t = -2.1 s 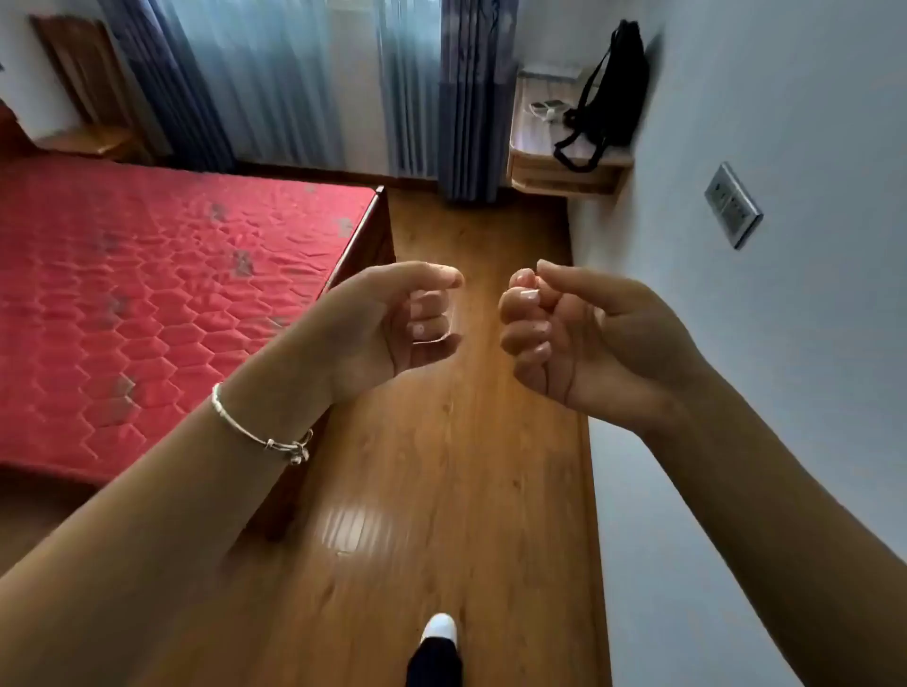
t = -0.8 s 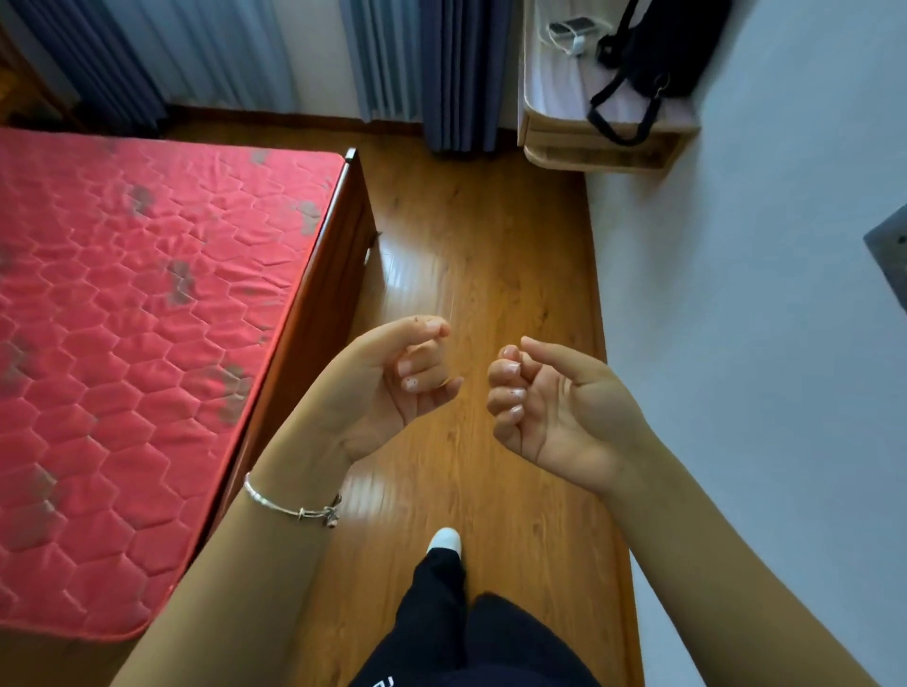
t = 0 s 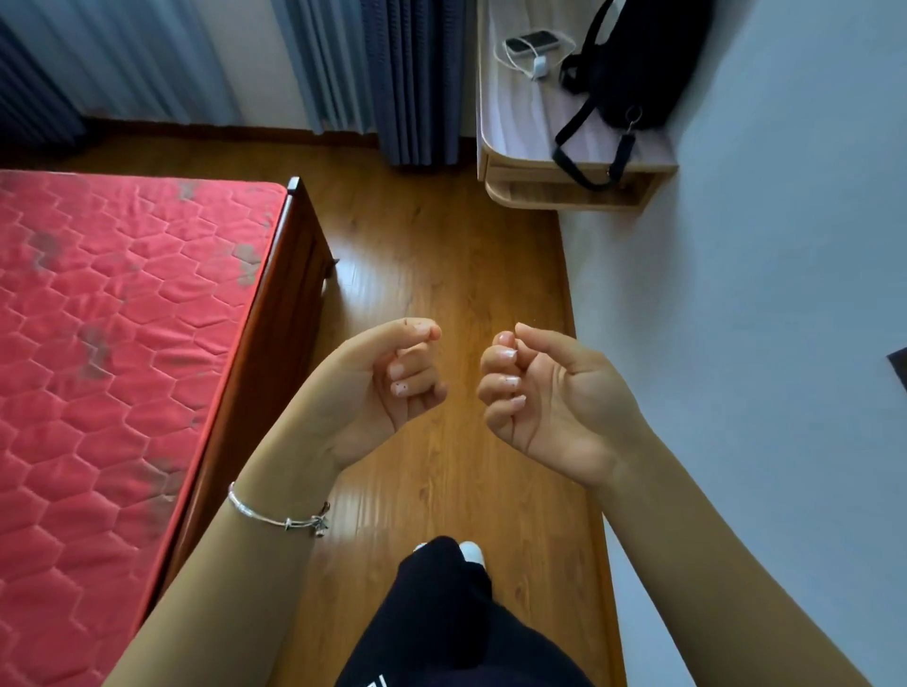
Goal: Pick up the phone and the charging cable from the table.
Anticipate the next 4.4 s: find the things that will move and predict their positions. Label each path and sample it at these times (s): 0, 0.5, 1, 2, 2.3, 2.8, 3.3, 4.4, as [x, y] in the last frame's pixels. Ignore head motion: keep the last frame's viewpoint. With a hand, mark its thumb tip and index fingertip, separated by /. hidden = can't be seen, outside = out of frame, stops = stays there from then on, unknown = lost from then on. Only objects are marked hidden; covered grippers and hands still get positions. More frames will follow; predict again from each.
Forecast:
left hand: [432, 330]/[432, 338] [345, 164]/[341, 162] [378, 87]/[372, 87] outside outside outside outside outside
right hand: [513, 332]/[504, 350] [450, 169]/[446, 179] [467, 77]/[463, 80] outside outside outside outside outside

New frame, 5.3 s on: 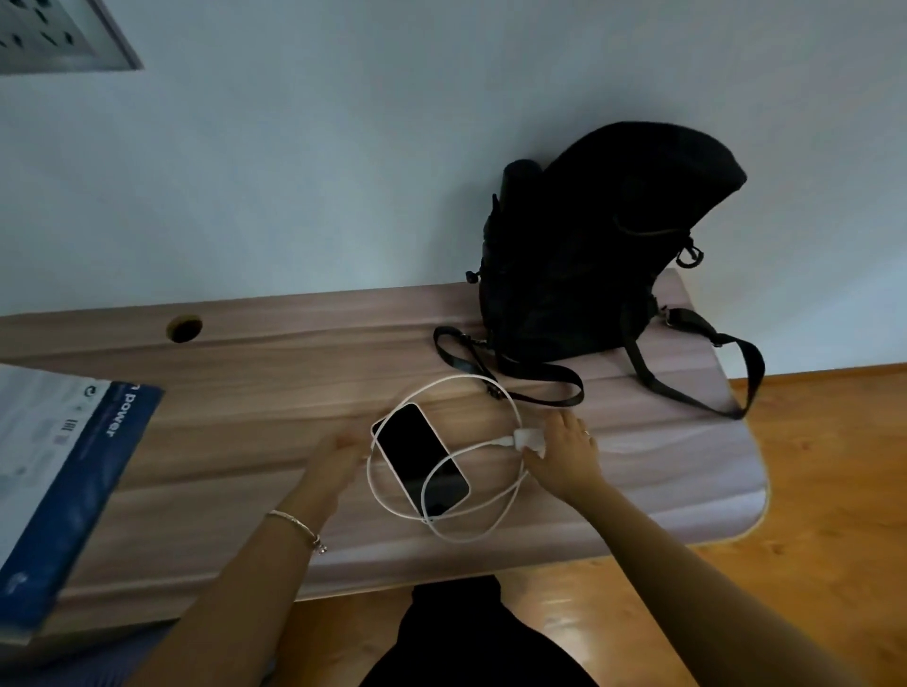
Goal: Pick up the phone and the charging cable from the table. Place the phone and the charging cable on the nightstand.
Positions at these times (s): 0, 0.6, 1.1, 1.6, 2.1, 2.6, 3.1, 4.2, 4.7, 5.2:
smartphone in white case: [421, 460] [421, 460] [422, 459] [421, 455] [384, 421] [327, 389] [368, 422] [462, 392] [654, 427] outside
white charging cable with plug: [468, 456] [471, 471] [474, 474] [486, 469] [476, 465] [462, 464] [454, 465] [530, 434] [741, 524] outside
left hand: [370, 448]/[373, 445] [385, 479]/[385, 468] [404, 466]/[396, 461] [399, 454]/[397, 454] [365, 426]/[360, 419] [305, 398]/[299, 400] [344, 426]/[341, 428] [452, 372]/[456, 366] [654, 400]/[661, 399] outside
right hand: [524, 446]/[544, 419] [506, 468]/[516, 435] [506, 450]/[515, 448] [531, 435]/[522, 449] [525, 451]/[534, 450] [506, 535]/[498, 432] [489, 499]/[512, 426] [571, 423]/[558, 420] [803, 537]/[785, 520] outside

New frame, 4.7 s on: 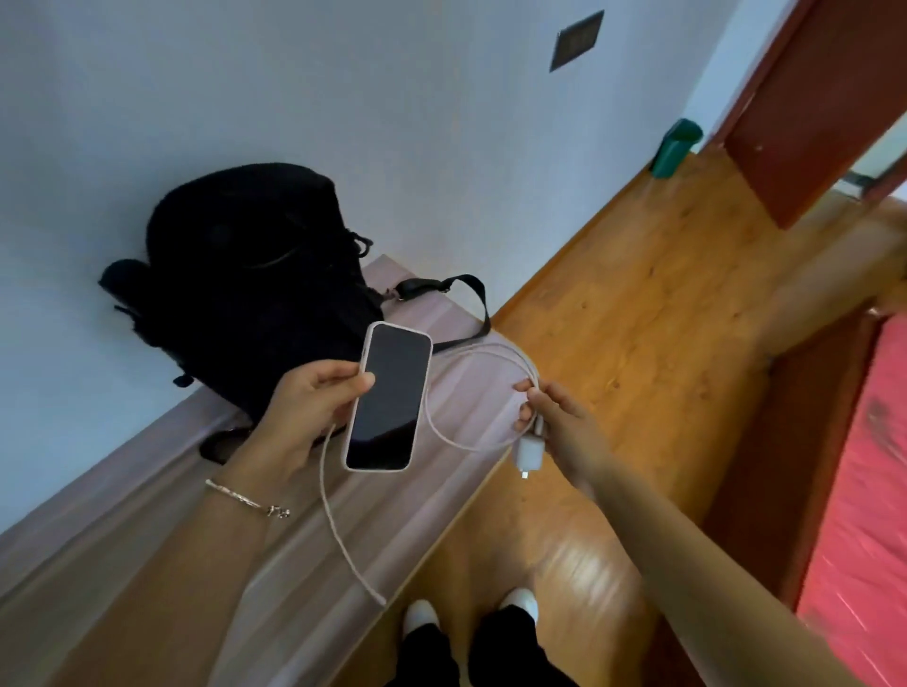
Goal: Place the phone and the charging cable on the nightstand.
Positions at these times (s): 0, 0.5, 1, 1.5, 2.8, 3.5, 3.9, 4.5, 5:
smartphone in white case: [388, 398] [580, 344] [739, 328] [795, 271] outside outside outside outside outside
white charging cable with plug: [485, 418] [716, 375] [896, 358] outside outside outside outside outside outside
left hand: [371, 379]/[374, 375] [575, 324]/[569, 317] [741, 312]/[740, 310] [797, 249]/[789, 252] outside outside outside outside outside
right hand: [529, 392]/[512, 390] [781, 360]/[764, 352] outside outside outside outside outside outside outside

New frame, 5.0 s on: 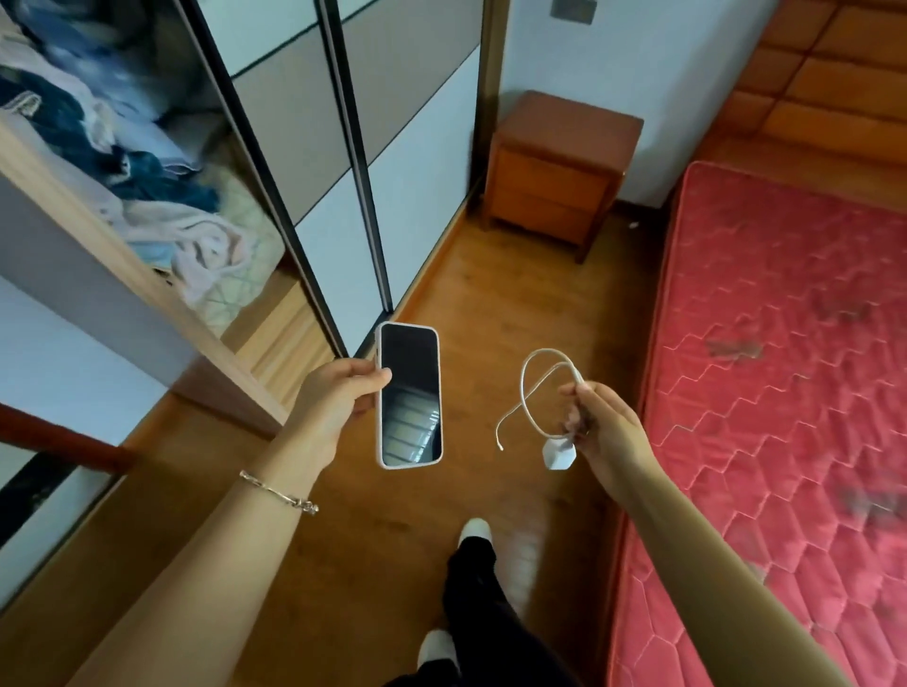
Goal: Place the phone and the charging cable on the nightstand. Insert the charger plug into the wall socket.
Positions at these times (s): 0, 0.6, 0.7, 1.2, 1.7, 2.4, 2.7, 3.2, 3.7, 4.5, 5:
smartphone in white case: [410, 395] [458, 242] [460, 223] [466, 137] [508, 109] [547, 50] [552, 28] [577, 17] [583, 16] [577, 67] [567, 119]
white charging cable with plug: [546, 408] [575, 278] [569, 259] [553, 169] [589, 133] [619, 71] [620, 45] [639, 23] [639, 8] [620, 50] [602, 93]
left hand: [390, 374]/[389, 373] [446, 226]/[443, 226] [450, 208]/[447, 208] [461, 124]/[459, 125] [506, 95]/[502, 99] [545, 41]/[542, 42] [551, 19]/[548, 21] [576, 11]/[571, 14] [582, 14]/[579, 13] [574, 66]/[572, 65] [563, 115]/[560, 116]
right hand: [576, 389]/[557, 395] [595, 261]/[580, 261] [592, 241]/[577, 242] [581, 157]/[567, 154] [610, 122]/[598, 119] [636, 65]/[626, 60] [638, 41]/[630, 35] [653, 16]/[644, 13] [653, 1]/outside [631, 47]/[625, 42] [610, 92]/[603, 90]

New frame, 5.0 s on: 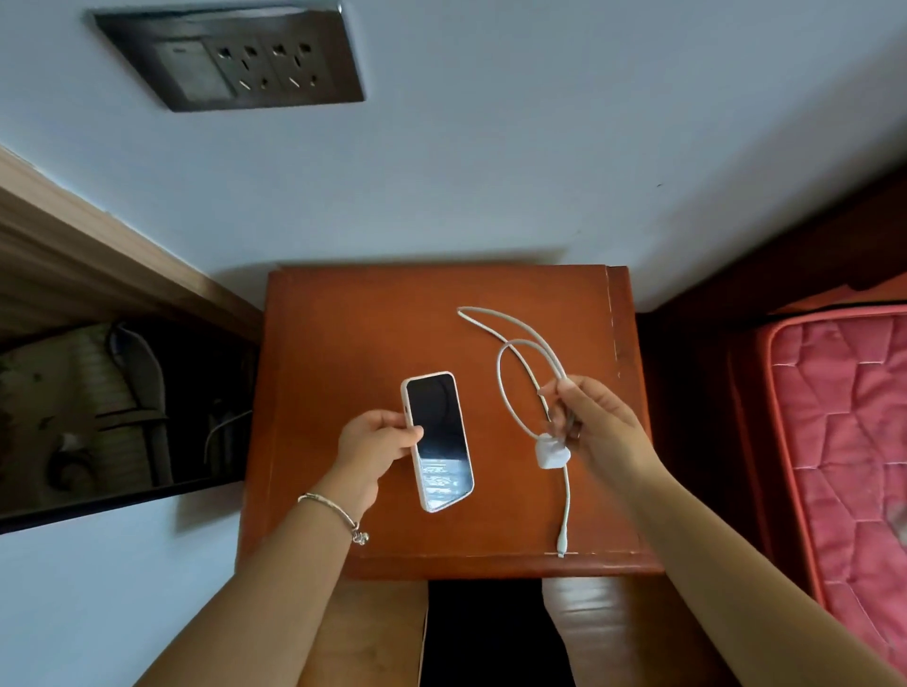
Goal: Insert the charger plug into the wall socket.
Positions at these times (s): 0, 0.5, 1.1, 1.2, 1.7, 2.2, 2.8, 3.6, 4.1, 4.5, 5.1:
smartphone in white case: [438, 441] [423, 451] stops
white charging cable with plug: [533, 404] [522, 405] [536, 383] [550, 370] [672, 344] [589, 328] [496, 356] [470, 430] [302, 405] [213, 340] [323, 210]
left hand: [420, 434]/[412, 425] [401, 440]/[402, 436] [382, 386]/[383, 385] [367, 371]/[371, 367] [358, 364]/[379, 352] [464, 449]/[464, 399] [371, 474]/[332, 407] [147, 357]/[173, 334] outside outside/[2, 150] [228, 105]/[264, 124]
right hand: [561, 381]/[536, 397] [545, 394]/[522, 407] [560, 361]/[523, 370] [577, 339]/[535, 345] [742, 237]/[699, 192] [721, 145]/[691, 99] [603, 224]/[531, 208] [594, 306]/[528, 290] [474, 296]/[418, 265] [314, 282]/[265, 238] [350, 173]/[322, 143]

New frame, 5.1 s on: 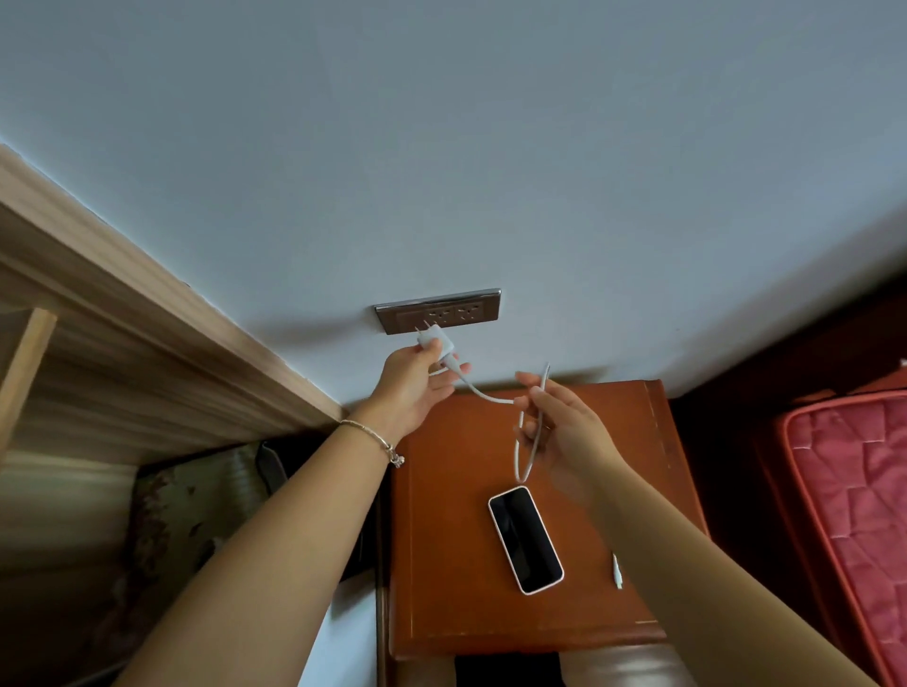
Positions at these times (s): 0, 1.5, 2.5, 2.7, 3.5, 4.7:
white charging cable with plug: [503, 402] [492, 402] [496, 396] [504, 402] [510, 395] [483, 376]
left hand: [439, 344]/[453, 348] [445, 330]/[441, 334] [452, 330]/[455, 337] [468, 338]/[472, 343] [481, 324]/[478, 328] [471, 315]/[465, 328]
right hand: [529, 391]/[512, 376] [526, 388]/[511, 374] [518, 379]/[503, 368] [519, 380]/[504, 369] [533, 384]/[518, 373] [476, 324]/[469, 349]

